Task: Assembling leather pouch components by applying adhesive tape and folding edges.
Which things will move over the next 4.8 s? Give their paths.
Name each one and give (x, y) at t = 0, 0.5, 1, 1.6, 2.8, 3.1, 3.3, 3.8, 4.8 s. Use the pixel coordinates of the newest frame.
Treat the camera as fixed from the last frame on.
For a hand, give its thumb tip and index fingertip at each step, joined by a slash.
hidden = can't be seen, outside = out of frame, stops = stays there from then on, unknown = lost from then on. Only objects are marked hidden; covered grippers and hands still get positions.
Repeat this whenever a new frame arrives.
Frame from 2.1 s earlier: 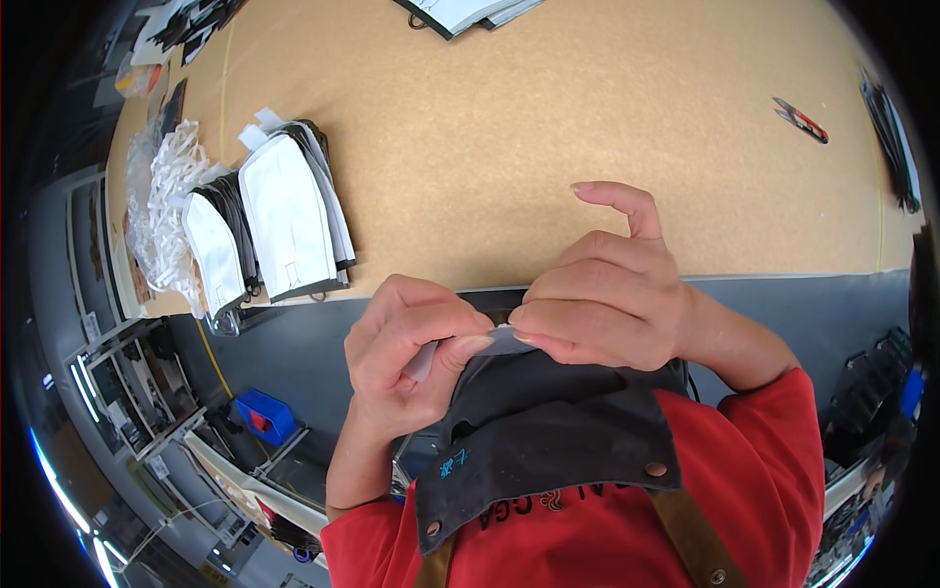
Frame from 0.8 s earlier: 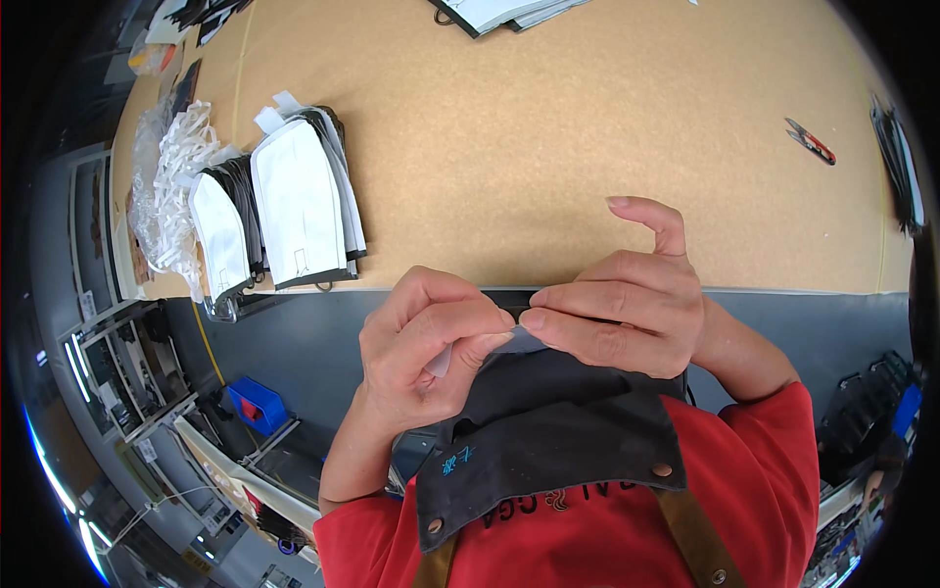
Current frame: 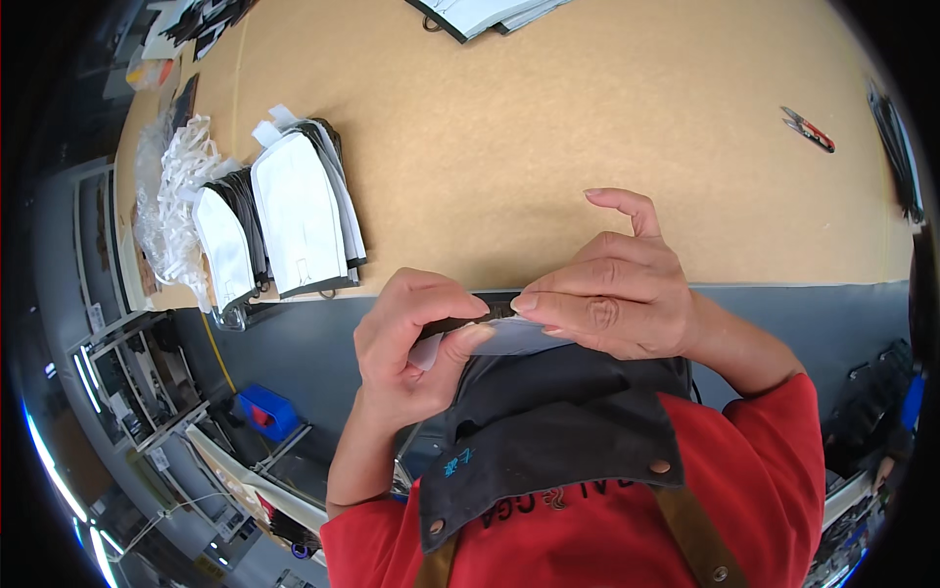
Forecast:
black leather pouch panel with white backing and ring: (507, 329) (508, 329) (505, 333) (498, 342) (505, 399) (508, 396) (504, 391) (500, 376) (498, 369)
left hand: (491, 325)/(474, 306) (485, 324)/(462, 298) (469, 326)/(443, 295) (468, 326)/(439, 304) (488, 447)/(492, 403) (491, 433)/(495, 403) (481, 420)/(493, 395) (472, 406)/(490, 378) (473, 392)/(491, 362)
right hand: (546, 325)/(529, 313) (552, 321)/(533, 306) (535, 342)/(523, 275) (513, 335)/(509, 302) (534, 363)/(505, 355) (528, 363)/(505, 360) (528, 365)/(505, 357) (522, 363)/(506, 346) (518, 361)/(501, 339)

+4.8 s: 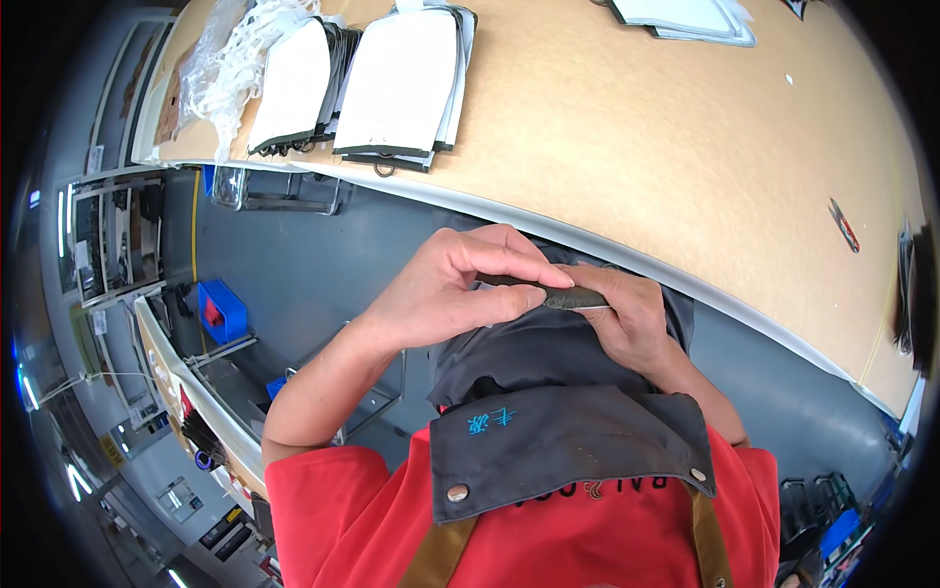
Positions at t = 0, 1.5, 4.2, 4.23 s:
black leather pouch panel with white backing and ring: (555, 297) (551, 296) (608, 256) (608, 259)
left hand: (526, 308)/(561, 281) (524, 307)/(560, 280) (548, 237)/(531, 220) (548, 238)/(531, 221)
right hand: (569, 301)/(563, 272) (567, 305)/(558, 277) (653, 266)/(650, 239) (655, 268)/(651, 240)

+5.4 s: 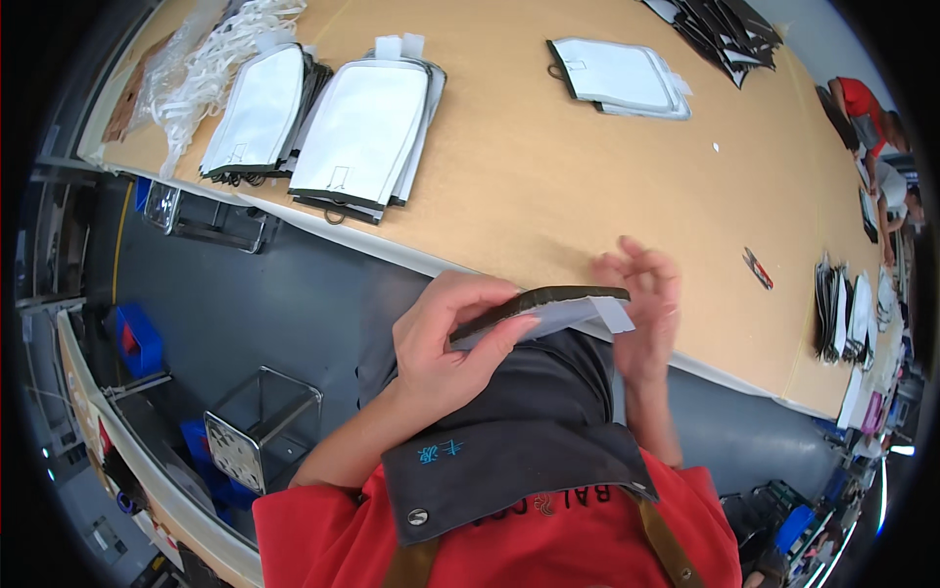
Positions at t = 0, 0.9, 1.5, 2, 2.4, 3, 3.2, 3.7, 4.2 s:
black leather pouch panel with white backing and ring: (543, 310) (537, 333) (542, 328) (525, 330) (529, 299) (575, 213) (571, 202) (558, 197) (521, 203)
left hand: (525, 320)/(503, 287) (535, 344)/(510, 346) (530, 340)/(525, 335) (524, 345)/(494, 344) (468, 256)/(423, 221) (506, 249)/(483, 202) (508, 241)/(482, 188) (587, 321)/(551, 226) (486, 240)/(491, 220)
right hand: (649, 311)/(640, 256) (573, 340)/(566, 335) (561, 332)/(568, 332) (562, 336)/(563, 330) (592, 339)/(645, 235) (573, 256)/(579, 221) (575, 247)/(583, 212) (599, 243)/(597, 204) (528, 286)/(544, 226)

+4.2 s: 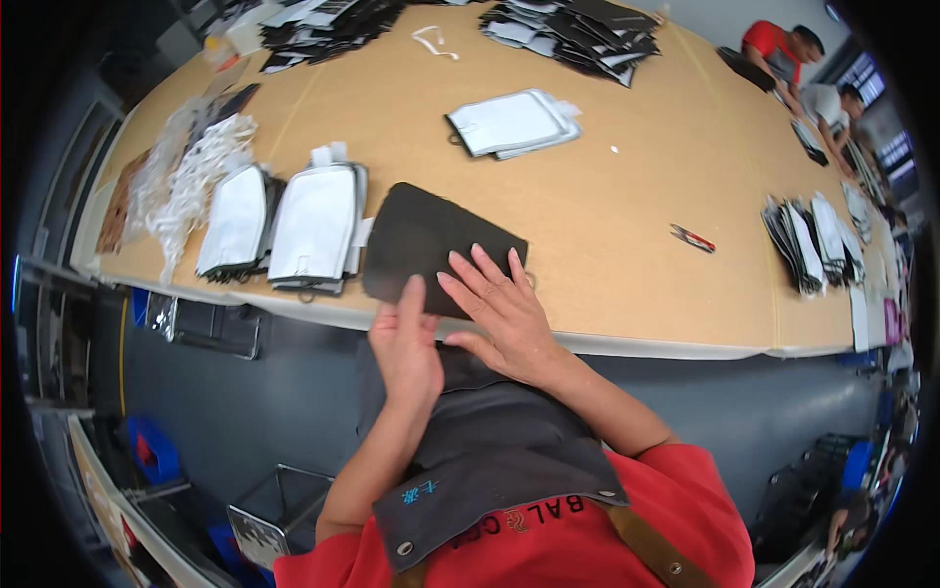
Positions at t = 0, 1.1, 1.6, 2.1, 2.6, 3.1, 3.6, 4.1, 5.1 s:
black leather pouch panel with white backing and ring: (438, 250) (456, 239) (469, 241) (531, 239) (538, 256) (536, 262) (542, 248) (535, 252) (501, 226)
small white piece: (614, 148) hidden hidden (568, 250) (554, 260) (555, 261) (560, 270) (547, 260) (572, 253)
left hand: (416, 284)/(419, 269) (426, 262)/(409, 240) (438, 265)/(427, 232) (512, 279)/(505, 237) (529, 282)/(525, 242) (533, 283)/(531, 241) (527, 280)/(523, 239) (527, 280)/(523, 239) (474, 246)/(471, 216)
right hand: (466, 316)/(459, 262) (619, 153)/(628, 153) (626, 146)/(625, 147) (566, 230)/(565, 224) (549, 246)/(580, 255) (549, 248)/(583, 256) (557, 257)/(588, 263) (546, 252)/(575, 257) (566, 246)/(593, 253)

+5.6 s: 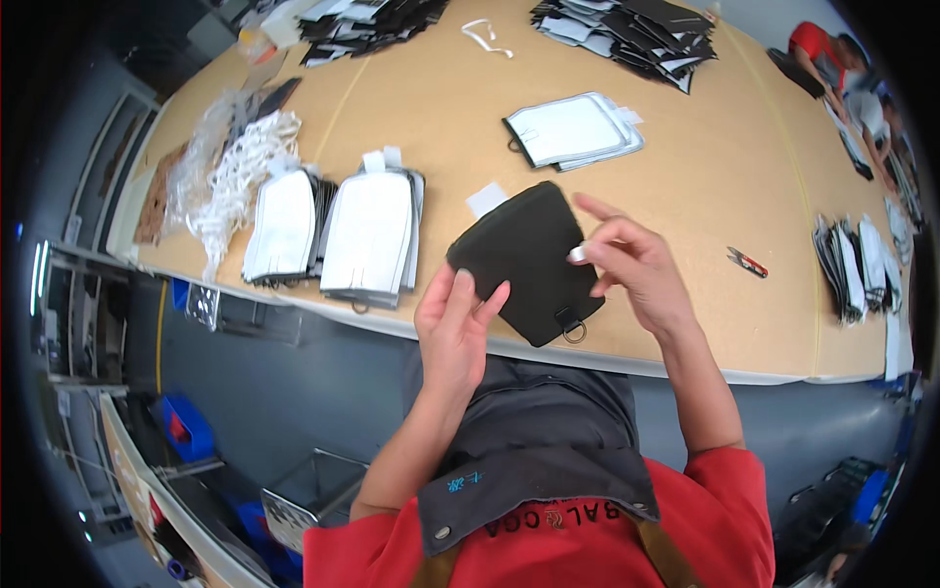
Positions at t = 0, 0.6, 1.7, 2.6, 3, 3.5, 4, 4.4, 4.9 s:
black leather pouch panel with white backing and ring: (529, 262) (481, 305) (506, 328) (508, 301) (525, 306) (546, 294) (546, 304) (569, 297) (586, 318)
small white piece: (577, 254) (506, 320) (518, 309) (518, 306) (590, 283) (574, 275) (570, 276) (604, 258) (582, 289)
left hand: (463, 277)/(471, 252) (443, 341)/(423, 279) (504, 340)/(501, 313) (494, 330)/(490, 302) (492, 260)/(489, 247) (491, 232)/(475, 208) (513, 299)/(518, 291) (541, 310)/(542, 292) (574, 333)/(576, 305)
right hand: (591, 248)/(590, 255) (519, 316)/(533, 309) (535, 308)/(561, 304) (532, 307)/(562, 308) (594, 274)/(620, 285) (582, 264)/(585, 273) (577, 271)/(576, 275) (612, 253)/(622, 259) (597, 288)/(624, 286)

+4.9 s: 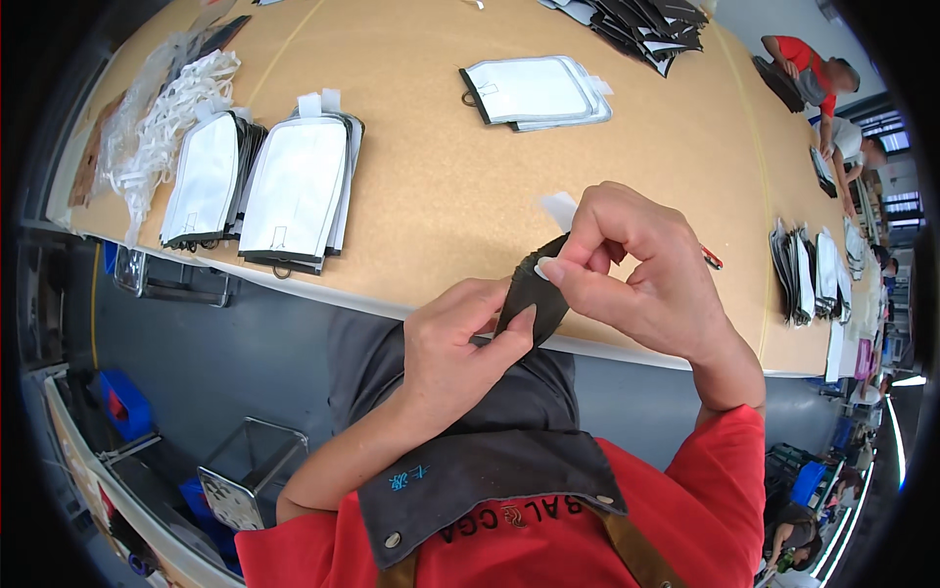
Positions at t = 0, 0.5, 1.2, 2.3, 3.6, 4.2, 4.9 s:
black leather pouch panel with white backing and ring: (536, 298) (541, 307) (539, 306) (536, 297) (465, 236) (471, 243) (476, 223)
small white piece: (540, 270) (546, 275) (549, 280) (542, 273) (559, 240) (550, 202) (594, 186)
left hand: (521, 314)/(525, 284) (536, 322)/(537, 292) (533, 321)/(541, 280) (528, 315)/(533, 278) (410, 265)/(409, 232) (420, 276)/(417, 248) (431, 262)/(426, 225)
right hand: (559, 270)/(590, 272) (561, 268)/(597, 266) (571, 281)/(598, 270) (560, 271)/(592, 271) (573, 237)/(576, 243) (565, 205)/(578, 215) (600, 185)/(603, 197)

